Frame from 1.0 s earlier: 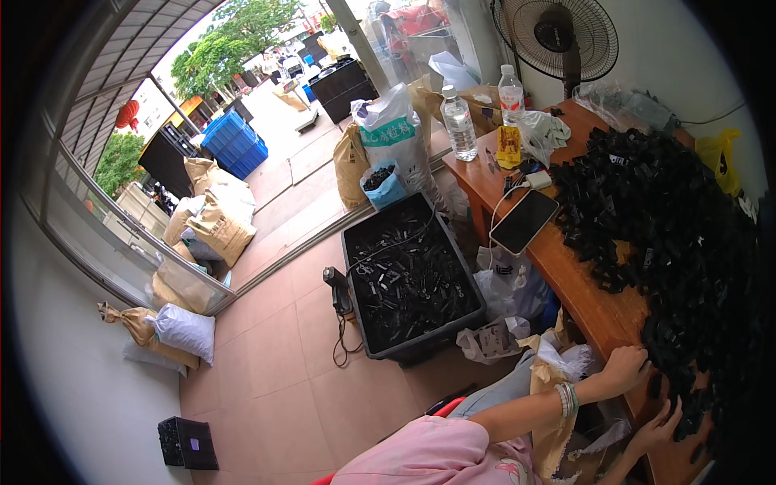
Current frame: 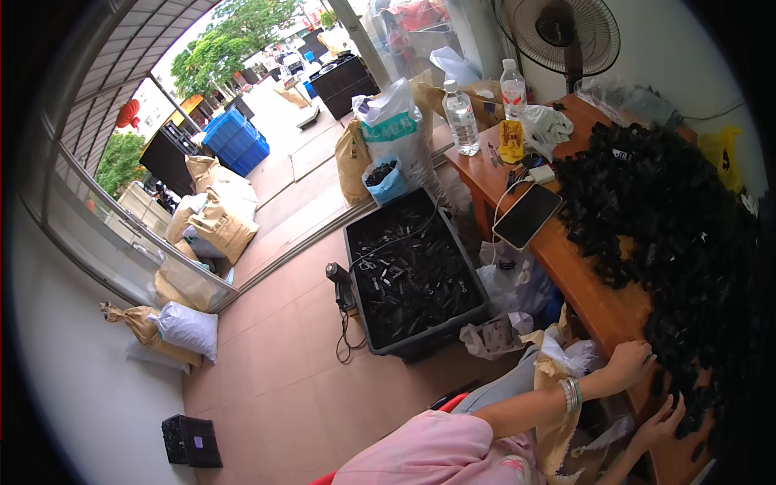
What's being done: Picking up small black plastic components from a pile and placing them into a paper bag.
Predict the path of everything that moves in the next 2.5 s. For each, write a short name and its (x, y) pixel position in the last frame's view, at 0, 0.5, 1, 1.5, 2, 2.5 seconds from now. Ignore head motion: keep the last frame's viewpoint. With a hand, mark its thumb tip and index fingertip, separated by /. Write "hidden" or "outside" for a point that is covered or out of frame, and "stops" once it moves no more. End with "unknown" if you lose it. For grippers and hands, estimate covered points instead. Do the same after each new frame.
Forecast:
left hand: (651, 358)/(642, 358) (648, 360)/(650, 343) (646, 363)/(654, 342) (645, 356)/(646, 343) stops

